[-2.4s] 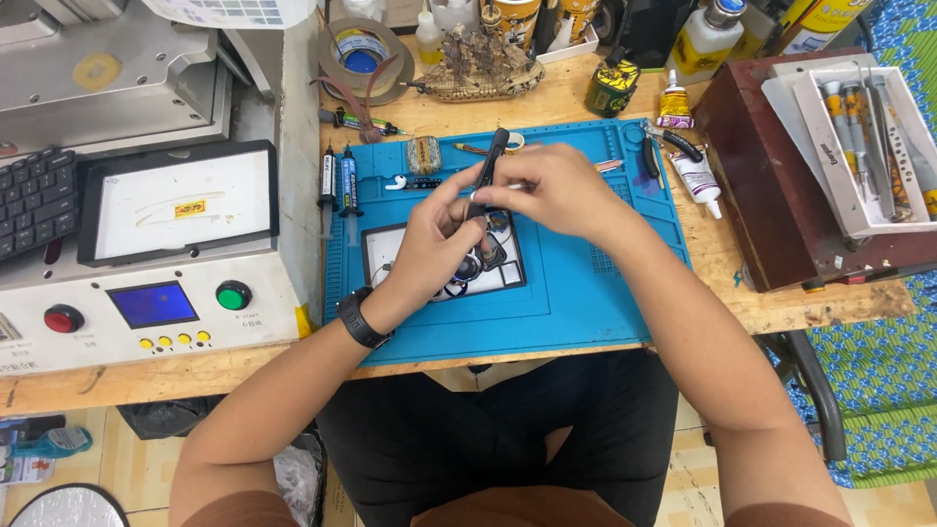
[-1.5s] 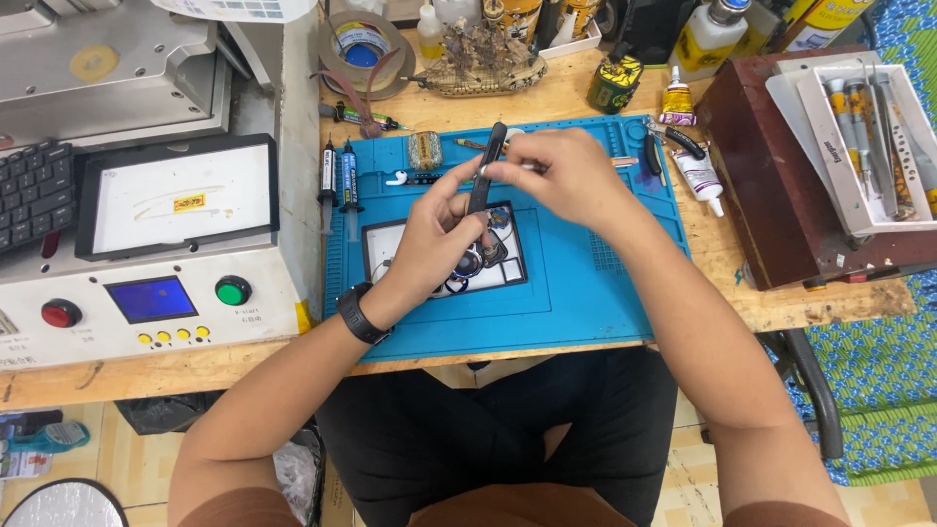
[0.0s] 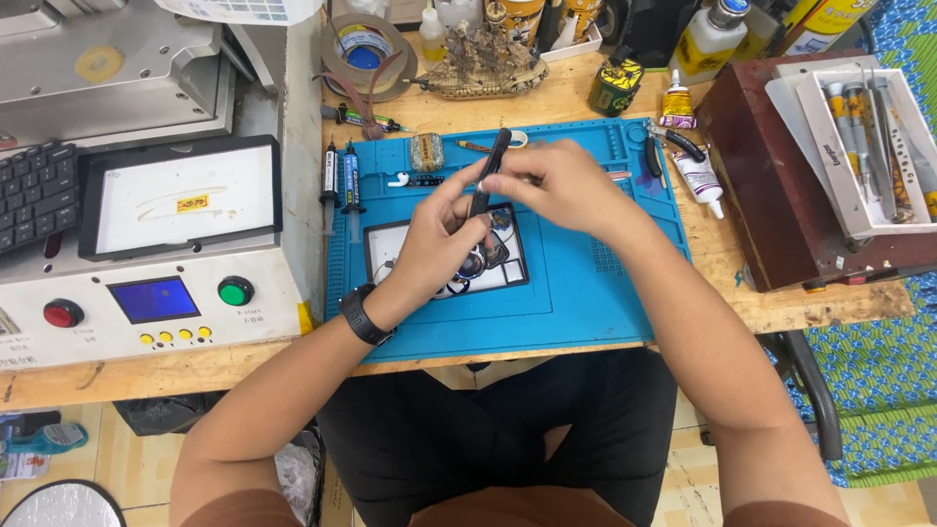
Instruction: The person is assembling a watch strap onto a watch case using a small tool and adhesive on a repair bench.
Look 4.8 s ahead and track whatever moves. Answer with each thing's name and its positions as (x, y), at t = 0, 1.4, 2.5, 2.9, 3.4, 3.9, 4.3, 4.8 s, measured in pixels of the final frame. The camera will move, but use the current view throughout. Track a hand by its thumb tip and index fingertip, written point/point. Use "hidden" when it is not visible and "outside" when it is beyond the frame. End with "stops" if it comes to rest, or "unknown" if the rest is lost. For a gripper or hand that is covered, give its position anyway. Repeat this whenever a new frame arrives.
black watch strap: (489, 171) (492, 172) (490, 173) (490, 177) (492, 180) (497, 185) (495, 186) (490, 198)
right hand: (484, 182)/(513, 199) (483, 201)/(509, 216) (486, 190)/(508, 210) (489, 179)/(513, 200) (489, 195)/(513, 213) (481, 206)/(507, 223) (486, 203)/(511, 218) (492, 185)/(519, 203)

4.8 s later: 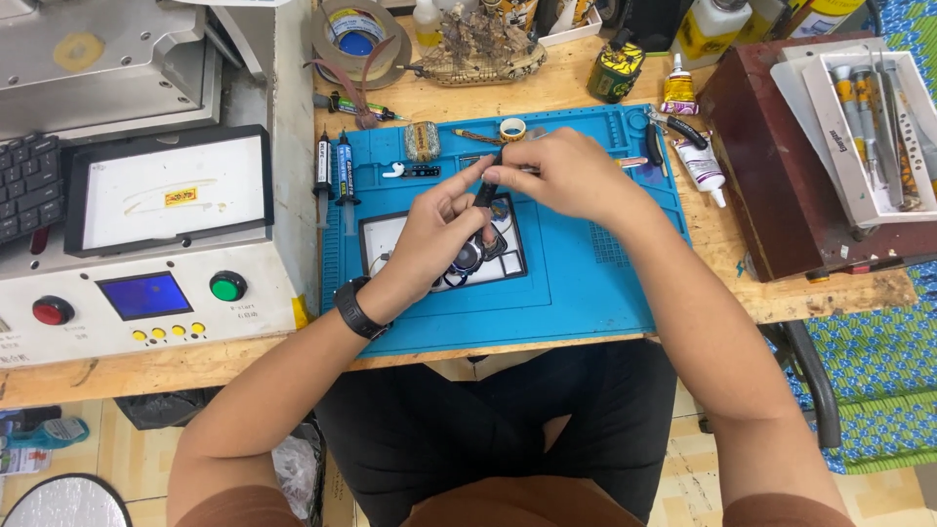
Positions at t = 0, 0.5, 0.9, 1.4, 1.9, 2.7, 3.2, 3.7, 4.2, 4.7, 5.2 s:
black watch strap: (488, 186) (489, 166) (485, 160) (481, 152) (476, 143) (475, 163) (470, 159) (475, 166) (476, 166) stops
left hand: (483, 213)/(490, 158) (489, 202)/(480, 148) (419, 201)/(394, 155) (411, 200)/(390, 148) (487, 199)/(462, 124) (485, 205)/(473, 135) (477, 208)/(473, 138) (484, 215)/(482, 142) (477, 215)/(482, 143) (479, 219)/(482, 142) (490, 218)/(468, 119)
right hand: (490, 172)/(518, 190) (487, 184)/(512, 200) (397, 196)/(442, 200) (399, 166)/(442, 175) (472, 181)/(502, 194) (481, 164)/(488, 172) (482, 178)/(476, 144) (480, 206)/(475, 108) (483, 182)/(478, 111) (487, 162)/(488, 130) (482, 189)/(478, 134)

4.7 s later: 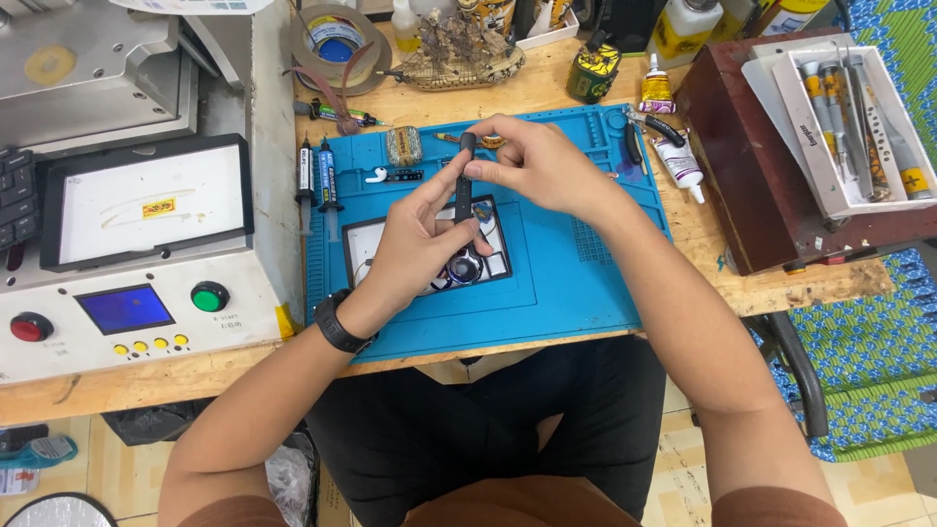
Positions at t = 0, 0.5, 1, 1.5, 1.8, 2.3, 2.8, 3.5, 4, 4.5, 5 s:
black watch strap: (464, 177) (463, 179) (468, 183) (467, 181) (468, 177) (341, 138) (349, 152) (453, 161) stops
white cotton swab: hidden hidden hidden hidden hidden (367, 154) (376, 174) (482, 174) (478, 187) stops
left hand: (465, 225)/(465, 149) (475, 224)/(449, 126) (474, 232)/(452, 137) (472, 225)/(464, 148) (473, 224)/(463, 146) (355, 176)/(334, 133) (353, 183)/(338, 138) (447, 204)/(448, 141) (446, 204)/(448, 143) (448, 211)/(449, 149) (445, 213)/(446, 149)
right hand: (471, 168)/(471, 136) (467, 195)/(462, 141) (473, 175)/(467, 152) (475, 166)/(472, 149) (472, 189)/(470, 153) (347, 159)/(363, 129) (346, 178)/(336, 101) (447, 174)/(473, 79) (447, 190)/(445, 107) (451, 198)/(433, 139) (448, 194)/(434, 140)

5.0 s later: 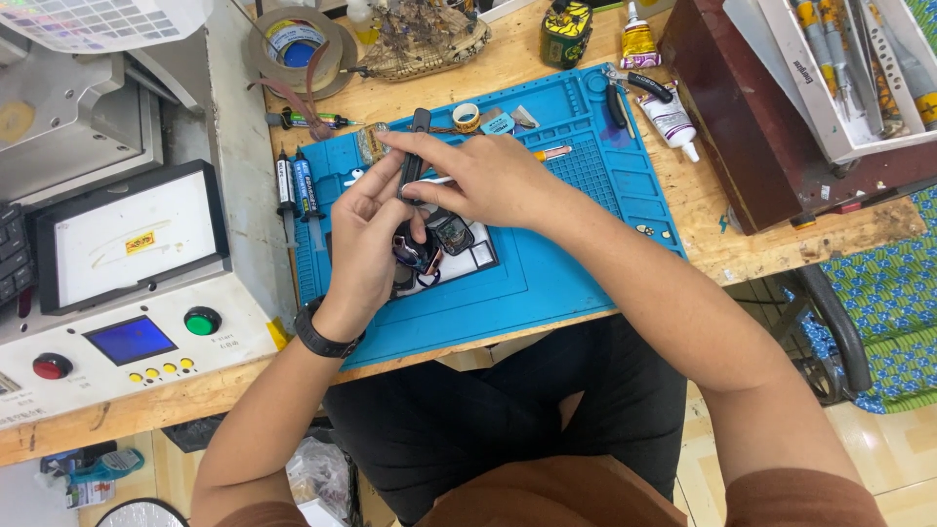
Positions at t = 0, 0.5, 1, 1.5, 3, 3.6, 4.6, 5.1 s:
white cotton swab: (438, 180) (439, 177) (437, 179) (435, 181) (438, 179) (438, 147) (446, 174) (448, 164)
left hand: (409, 210)/(403, 141) (409, 210)/(403, 142) (407, 209)/(402, 142) (405, 209)/(402, 142) (406, 210)/(402, 142) (409, 195)/(389, 126) (420, 195)/(400, 134) (417, 204)/(401, 133)
right hand: (409, 190)/(387, 135) (413, 185)/(386, 131) (412, 189)/(385, 139) (409, 191)/(385, 140) (411, 188)/(388, 141) (422, 141)/(392, 75) (416, 178)/(382, 97) (419, 167)/(390, 88)

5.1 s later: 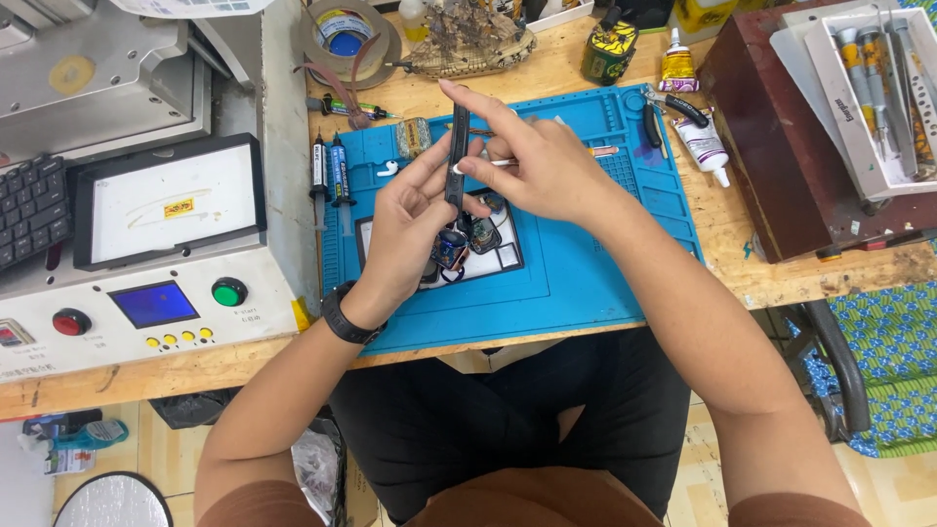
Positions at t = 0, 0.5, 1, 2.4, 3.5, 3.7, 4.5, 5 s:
white cotton swab: (493, 162) (492, 166) (501, 151) (497, 157) (507, 136) (503, 145) (514, 131) (510, 131)
left hand: (460, 198)/(452, 127) (461, 199)/(455, 127) (461, 200)/(455, 128) (459, 205)/(461, 133) (464, 202)/(465, 134) stops
right hand: (465, 163)/(448, 83) (460, 170)/(447, 89) (469, 149)/(462, 72) (469, 155)/(453, 84) (478, 127)/(479, 50) (477, 137)/(469, 64) (484, 119)/(485, 44) (484, 121)/(483, 47)

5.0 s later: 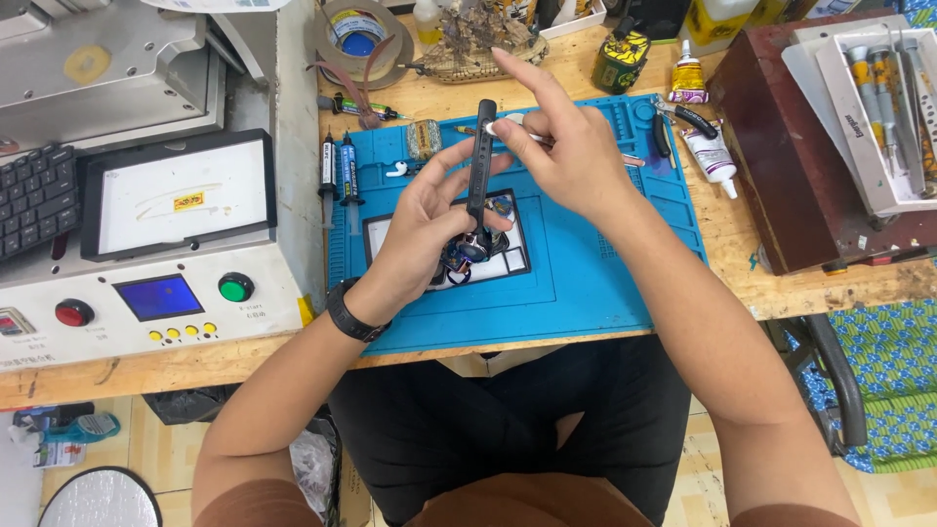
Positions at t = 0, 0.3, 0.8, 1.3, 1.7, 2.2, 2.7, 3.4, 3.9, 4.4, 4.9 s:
white cotton swab: (526, 135) (525, 136) (519, 148) (504, 179) (504, 181) (506, 165) (517, 149) (529, 133) (528, 136) (506, 181) (511, 157)
right hand: (500, 123)/(502, 51) (497, 125)/(499, 52) (491, 138)/(481, 70) (473, 184)/(461, 97) (472, 191)/(464, 93) (474, 167)/(479, 73) (486, 144)/(501, 54) (495, 123)/(527, 34) (494, 125)/(518, 38) (473, 188)/(465, 91) (481, 152)/(487, 62)

